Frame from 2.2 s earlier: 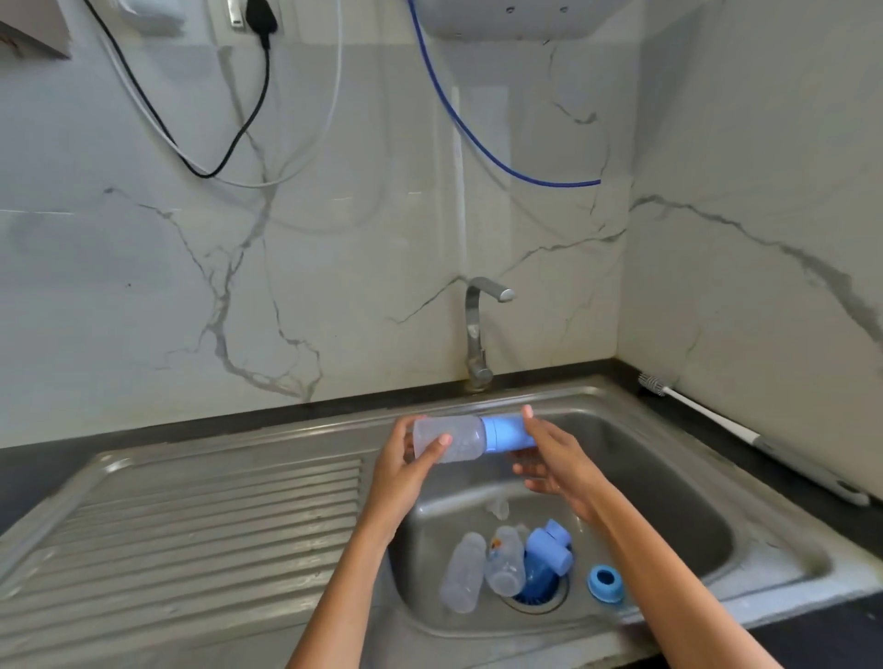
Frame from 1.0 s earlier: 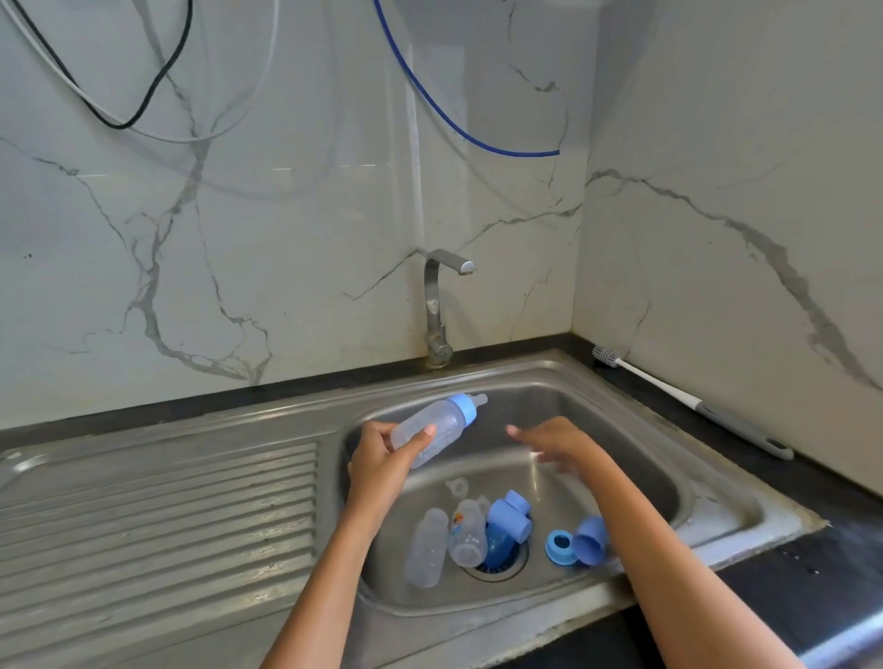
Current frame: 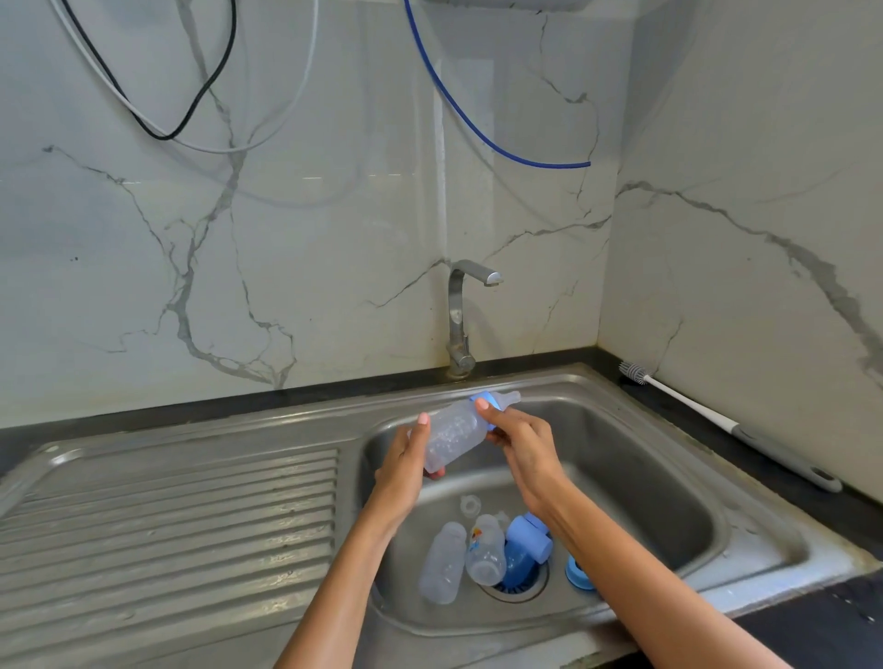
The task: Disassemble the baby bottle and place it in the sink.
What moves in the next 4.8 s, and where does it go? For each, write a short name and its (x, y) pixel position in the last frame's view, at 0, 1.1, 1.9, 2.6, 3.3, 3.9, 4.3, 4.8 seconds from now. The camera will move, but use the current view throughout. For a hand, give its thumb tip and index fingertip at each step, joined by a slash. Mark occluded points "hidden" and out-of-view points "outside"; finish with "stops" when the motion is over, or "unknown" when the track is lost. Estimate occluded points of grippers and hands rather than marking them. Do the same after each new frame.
plain clear baby bottle body: (453, 433) (436, 450) (463, 461) (421, 540) (413, 588) stops
periwinkle blue screw ring: (487, 407) (474, 441) (512, 464) (541, 444) (488, 463) (448, 442) (453, 448) (444, 442)
clear silicone nipple: (510, 399) (500, 433) hidden hidden hidden (473, 435) (467, 445) (459, 439)
left hand: (427, 406)/(441, 434) (407, 415)/(419, 448) (451, 432)/(440, 451) (440, 524)/(411, 497) (467, 452)/(456, 428) (455, 443)/(456, 425) (459, 448)/(458, 429) (447, 440)/(451, 430)
right hand: (480, 401)/(477, 429) (483, 449)/(468, 423) (483, 434)/(478, 461) (512, 450)/(519, 429) (480, 459)/(471, 443) (466, 443)/(459, 423) (463, 448)/(462, 439) (457, 442)/(456, 435)

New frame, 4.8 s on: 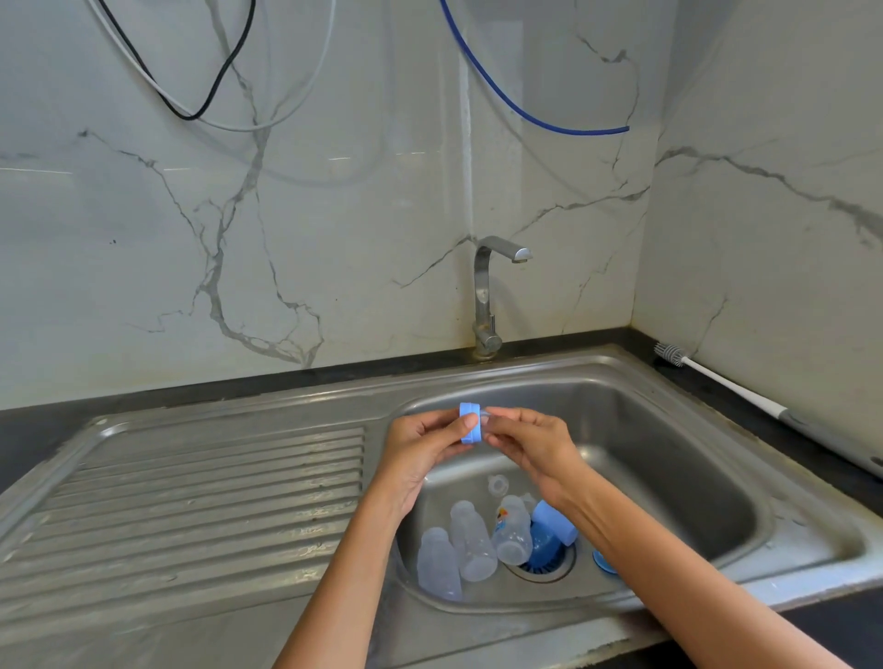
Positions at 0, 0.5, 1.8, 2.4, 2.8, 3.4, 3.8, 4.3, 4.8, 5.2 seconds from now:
periwinkle blue screw ring: (470, 422) (462, 430) (477, 421) (607, 524) (524, 584) stops
clear silicone nipple: (486, 419) hidden (463, 442) (492, 443) (496, 456) (515, 457) (593, 485) (574, 485) stops
left hand: (473, 420)/(477, 410) (464, 422)/(471, 417) (464, 429)/(477, 432) (490, 436)/(484, 444) (498, 448)/(489, 456) (480, 428)/(473, 445) (464, 432)/(464, 445) (488, 447)/(486, 460) (521, 491)/(491, 482) (543, 507)/(501, 498)
right hand: (483, 422)/(482, 416) (479, 428)/(470, 421) (470, 438)/(479, 424) (607, 540)/(623, 531) (569, 549)/(590, 540) (525, 452)/(525, 453) (596, 465)/(606, 470) (562, 445)/(576, 451) (557, 439)/(572, 440) (549, 441)/(565, 440)

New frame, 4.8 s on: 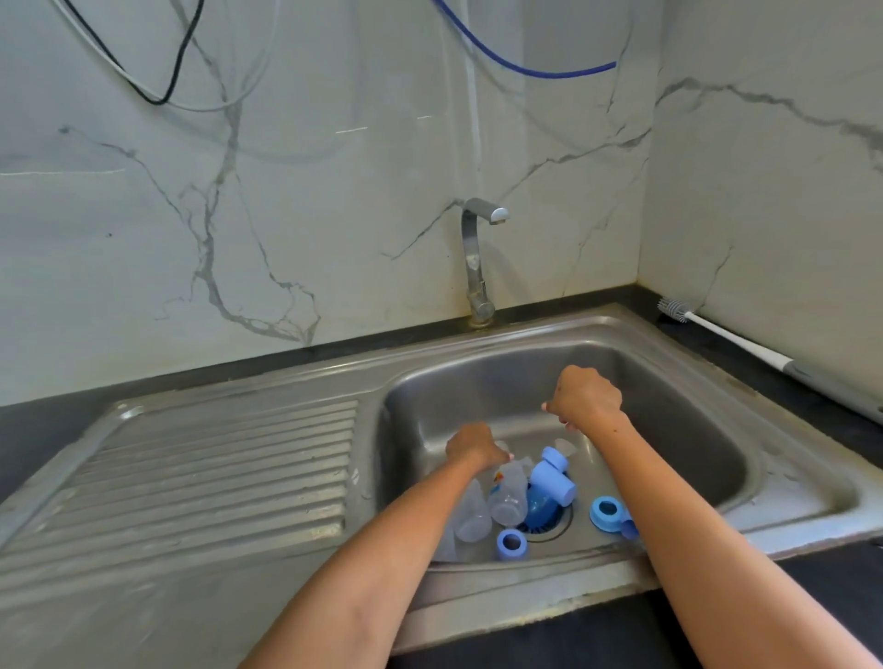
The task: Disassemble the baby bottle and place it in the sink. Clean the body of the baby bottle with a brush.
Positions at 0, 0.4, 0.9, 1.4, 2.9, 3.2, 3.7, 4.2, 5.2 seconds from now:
clear baby bottle body with colorful print: (508, 494) (507, 498) (505, 431) (470, 378) (457, 366) (458, 369) (458, 370) (459, 374) (486, 393)
left hand: (515, 456)/(486, 448) (538, 470)/(497, 463) (525, 417)/(496, 417) (480, 369)/(474, 364) (471, 358)/(462, 372) (470, 360)/(461, 377) (472, 362)/(465, 374) (470, 365)/(460, 371) (497, 382)/(486, 402)
right hand: (548, 403)/(563, 404) (540, 405)/(558, 404) (534, 406)/(550, 413) (493, 378)/(489, 386) (477, 309)/(483, 303) (480, 311)/(484, 307) (478, 310)/(483, 304) (481, 328)/(489, 323) (782, 354)/(786, 351)

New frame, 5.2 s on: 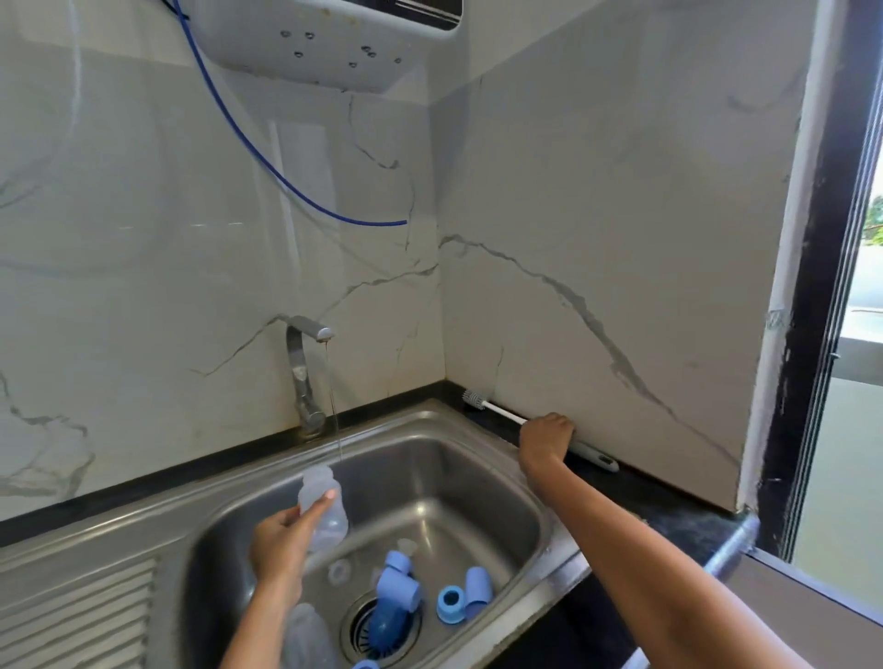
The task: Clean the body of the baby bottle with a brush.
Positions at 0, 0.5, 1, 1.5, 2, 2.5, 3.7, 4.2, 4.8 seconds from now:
clear baby bottle body with colorful print: (323, 509) (307, 514) (307, 496) (316, 459) (340, 453) (339, 456) (318, 451) (319, 449) (341, 447)
white and gray bottle brush: (541, 429) (448, 435) (408, 472) (431, 468) (435, 469) (429, 467) (429, 470) (438, 471) (420, 464)
left hand: (334, 495)/(324, 518) (308, 498)/(300, 518) (292, 481)/(309, 498) (306, 456)/(327, 463) (328, 449)/(347, 462) (341, 442)/(345, 456) (321, 436)/(316, 460) (323, 436)/(316, 461) (347, 426)/(343, 452)
right hand: (544, 426)/(547, 423) (456, 439)/(456, 430) (412, 471)/(392, 450) (435, 470)/(416, 457) (438, 470)/(422, 453) (432, 468)/(417, 453) (429, 468)/(413, 453) (437, 468)/(420, 455) (422, 462)/(407, 444)

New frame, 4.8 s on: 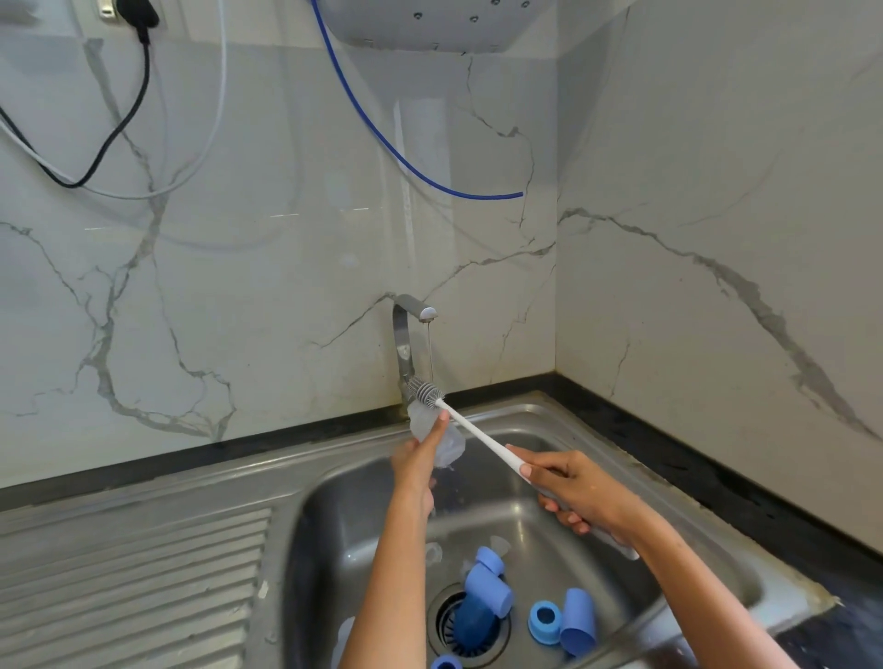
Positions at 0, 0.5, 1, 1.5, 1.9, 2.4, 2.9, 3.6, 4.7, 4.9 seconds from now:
clear baby bottle body with colorful print: (437, 433) (431, 431) (432, 424) (437, 430) (434, 434) (420, 431) (428, 438) (422, 440) (416, 431) (432, 433)
white and gray bottle brush: (520, 466) (520, 462) (512, 458) (508, 461) (516, 467) (523, 471) (519, 471) (544, 478) (526, 471) (514, 464)
left hand: (445, 413)/(440, 438) (442, 423)/(431, 438) (431, 418)/(428, 438) (431, 420)/(433, 435) (429, 423)/(431, 441) (410, 423)/(421, 436) (431, 424)/(436, 436) (426, 426)/(419, 443) (409, 425)/(417, 432) (417, 425)/(432, 429)
right hand: (524, 465)/(507, 441) (523, 463)/(508, 436) (515, 459)/(502, 431) (511, 463)/(496, 439) (521, 468)/(505, 444) (527, 472)/(512, 455) (521, 471)/(505, 451) (547, 477)/(528, 463) (526, 468)/(509, 448) (519, 461)/(503, 440)

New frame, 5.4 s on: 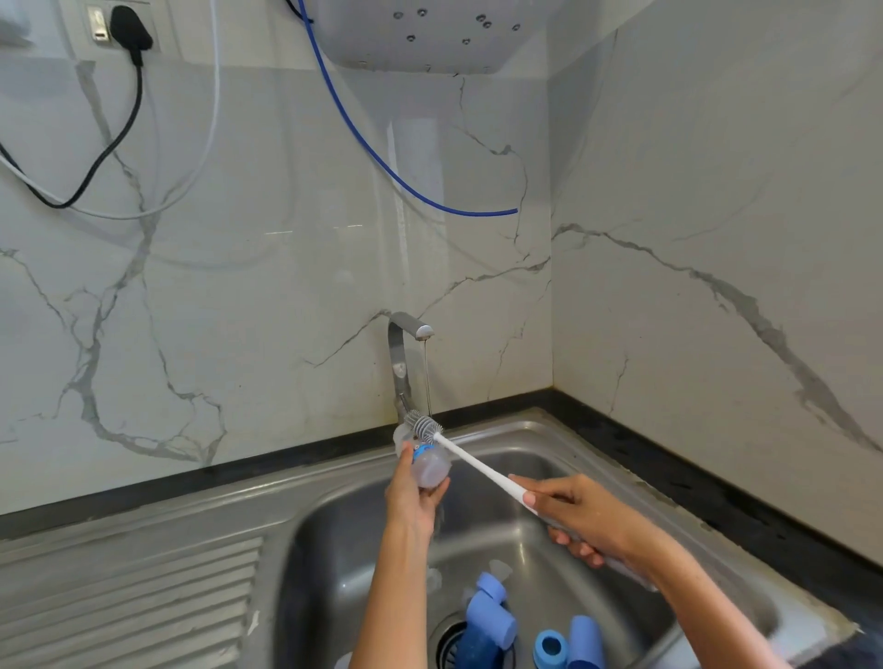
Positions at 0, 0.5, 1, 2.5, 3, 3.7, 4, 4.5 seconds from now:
clear baby bottle body with colorful print: (422, 457) (427, 453) (412, 451) (396, 446) (422, 470) (386, 445) (416, 456) (438, 462)
white and gray bottle brush: (524, 497) (524, 490) (528, 494) (520, 498) (513, 499) (499, 487) (506, 490) (523, 487)
left hand: (416, 442)/(424, 449) (419, 440)/(429, 458) (396, 447)/(409, 451) (388, 432)/(395, 434) (435, 461)/(423, 459) (404, 451)/(378, 434) (434, 462)/(408, 444) (439, 452)/(424, 465)
right hand: (527, 492)/(508, 470) (528, 490)/(512, 471) (529, 495)/(510, 474) (521, 493)/(502, 479) (518, 497)/(501, 469) (500, 490)/(487, 458) (511, 489)/(496, 460) (527, 484)/(509, 454)

